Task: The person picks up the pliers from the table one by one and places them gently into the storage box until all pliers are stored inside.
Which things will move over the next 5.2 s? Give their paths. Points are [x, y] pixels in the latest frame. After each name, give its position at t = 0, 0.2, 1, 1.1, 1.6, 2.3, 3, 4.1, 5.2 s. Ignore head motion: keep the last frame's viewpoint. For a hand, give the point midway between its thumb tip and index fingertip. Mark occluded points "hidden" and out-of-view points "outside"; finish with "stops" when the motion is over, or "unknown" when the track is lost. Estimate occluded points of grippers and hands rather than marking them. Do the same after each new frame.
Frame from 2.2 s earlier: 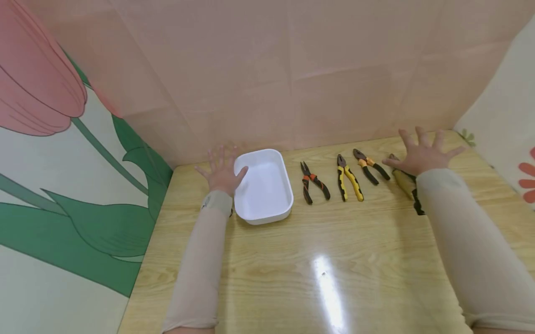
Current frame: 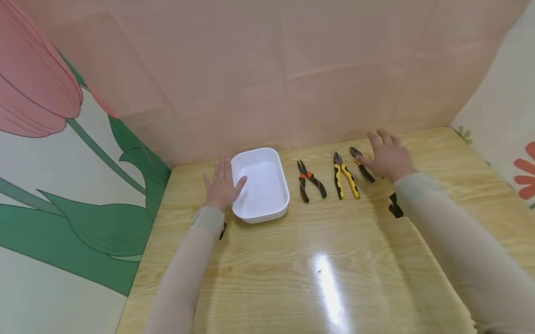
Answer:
right hand: [372, 143] [367, 147] [349, 154] [347, 156] [337, 161] [326, 169] [322, 177] [325, 182] [326, 185]

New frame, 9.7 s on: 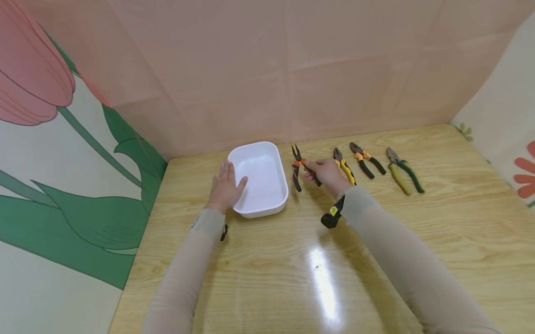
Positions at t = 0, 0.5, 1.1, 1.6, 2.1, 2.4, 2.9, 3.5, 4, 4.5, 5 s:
black and red needle-nose pliers: [301, 165] [297, 162] [286, 162] [273, 164] [263, 165] [256, 165] [253, 171] [251, 178] [249, 183] [249, 186] [249, 189]
right hand: [315, 165] [312, 163] [301, 164] [287, 166] [276, 167] [270, 168] [266, 173] [264, 180] [261, 184] [260, 188] [260, 191]

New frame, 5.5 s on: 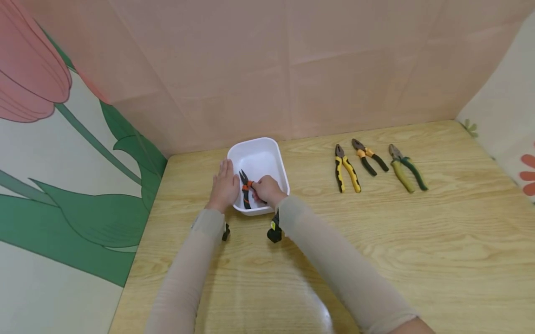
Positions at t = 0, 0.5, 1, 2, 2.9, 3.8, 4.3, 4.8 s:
right hand: [262, 189] [262, 190] [261, 190] [264, 190] [264, 190] [262, 179] [258, 177] [256, 179]

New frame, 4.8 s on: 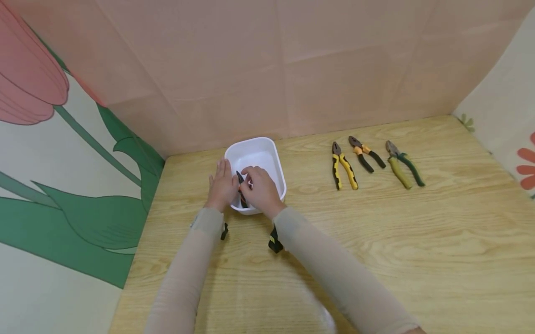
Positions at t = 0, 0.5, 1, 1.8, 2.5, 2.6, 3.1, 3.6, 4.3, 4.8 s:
right hand: [252, 178] [260, 176] [270, 172] [299, 155] [333, 142] [336, 142] [346, 146] [352, 152] [354, 161] [357, 171]

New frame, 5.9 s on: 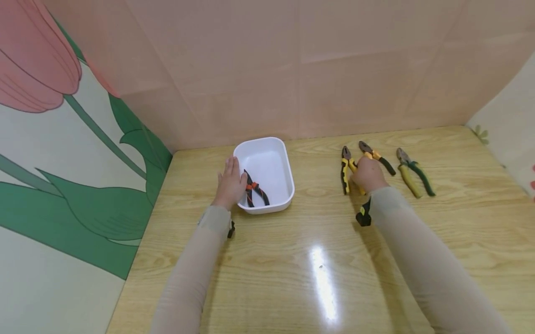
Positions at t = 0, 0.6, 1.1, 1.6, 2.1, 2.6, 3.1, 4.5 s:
yellow and black pliers: [349, 165] [354, 166] [353, 166] [355, 166] [355, 166] [357, 167] stops

